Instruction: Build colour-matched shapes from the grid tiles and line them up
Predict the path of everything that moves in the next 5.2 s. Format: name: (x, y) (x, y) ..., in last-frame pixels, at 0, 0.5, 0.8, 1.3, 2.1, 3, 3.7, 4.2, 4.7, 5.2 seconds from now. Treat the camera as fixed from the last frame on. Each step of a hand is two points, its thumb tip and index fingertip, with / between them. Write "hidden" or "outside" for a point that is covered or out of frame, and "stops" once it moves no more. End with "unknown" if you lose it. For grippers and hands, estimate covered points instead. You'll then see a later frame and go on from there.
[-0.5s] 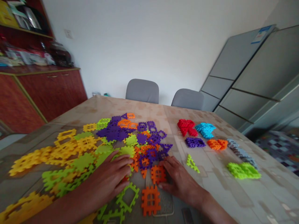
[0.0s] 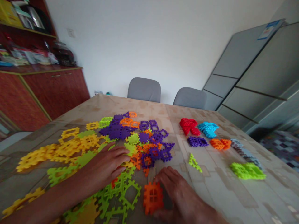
orange square window tile: (153, 197) (151, 192) stops
orange triangle tile: (146, 171) (146, 171) (146, 171) (146, 171) (146, 171) (143, 169) (165, 173) (167, 176) hidden hidden
orange triangle tile: (136, 162) (136, 162) (136, 162) (133, 168) (137, 173) (130, 164) (143, 164) (167, 165) (165, 173) (164, 174)
left hand: (124, 164)/(130, 164) (122, 164)/(131, 157) (126, 162)/(135, 160) (129, 169)/(138, 166) (131, 174)/(144, 157) (125, 163)/(135, 147) (139, 164)/(147, 150) (155, 167)/(163, 154) (123, 165)/(132, 157) (123, 162)/(131, 153)
right hand: (158, 212)/(156, 185) (156, 214)/(148, 186) (154, 194)/(149, 174) (162, 178)/(153, 169) (165, 172)/(158, 171) (147, 165)/(143, 165) (170, 171)/(167, 174) (174, 161)/(169, 160) (169, 165)/(166, 164) (166, 194)/(160, 165)

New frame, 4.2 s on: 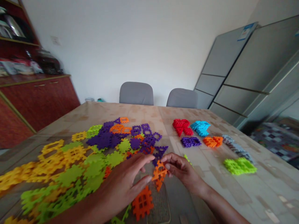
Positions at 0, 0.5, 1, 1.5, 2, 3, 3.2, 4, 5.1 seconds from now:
orange triangle tile: (159, 170) (158, 179) (158, 181) (157, 181) (157, 181) (156, 182) (156, 181) (161, 180) (161, 180)
orange triangle tile: (108, 172) (108, 172) (107, 181) (107, 181) (108, 182) (111, 179) (111, 179) (117, 180) (167, 174)
left hand: (145, 175)/(154, 160) (111, 177)/(122, 167) (110, 174)/(121, 163) (103, 194)/(119, 163) (103, 194)/(120, 167) (112, 193)/(120, 164) (112, 193)/(121, 164) (118, 197)/(125, 163) (141, 200)/(146, 172)
right hand: (165, 166)/(161, 166) (162, 171)/(159, 170) (160, 202)/(153, 171) (160, 200)/(152, 174) (155, 203)/(153, 172) (158, 191)/(154, 180) (157, 190)/(153, 179) (166, 181)/(157, 175) (165, 173)/(157, 166)

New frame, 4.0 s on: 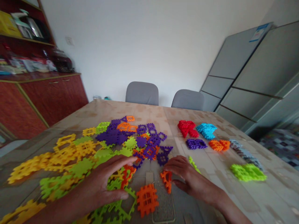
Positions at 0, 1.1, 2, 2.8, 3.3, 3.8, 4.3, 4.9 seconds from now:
orange triangle tile: (127, 175) (174, 173) (168, 176) (167, 176) (168, 177) (168, 176) (168, 177) (171, 176)
left hand: (125, 191)/(132, 160) (147, 196)/(153, 170) (151, 220)/(155, 179) (150, 179)/(158, 167) (127, 152)/(131, 157) (142, 157)/(148, 147) (146, 159)/(152, 154) (150, 159)/(159, 148)
right hand: (171, 180)/(163, 173) (171, 173)/(163, 165) (170, 186)/(167, 165) (168, 183)/(167, 164) (172, 177)/(170, 164) (173, 176)/(169, 167) (174, 172)/(169, 166) (171, 170)/(167, 165)

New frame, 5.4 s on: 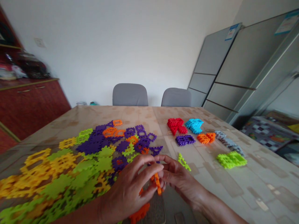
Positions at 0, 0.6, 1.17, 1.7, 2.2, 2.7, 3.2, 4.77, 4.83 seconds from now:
orange triangle tile: (157, 182) (158, 179) (158, 179) (157, 179) (157, 176) (156, 177) (158, 174) stops
left hand: (149, 179)/(161, 168) (130, 196)/(143, 178) outside/(146, 192) (139, 222)/(145, 192) outside/(142, 183) outside/(145, 183) (137, 191)/(147, 167) (146, 187)/(155, 165) (149, 185)/(156, 163)
right hand: (159, 172)/(154, 162) (163, 177)/(155, 167) (161, 175)/(156, 162) (160, 171)/(157, 162) (158, 187)/(157, 159) (155, 183)/(155, 163) (158, 181)/(157, 160) (160, 185)/(157, 166) (160, 185)/(157, 166)

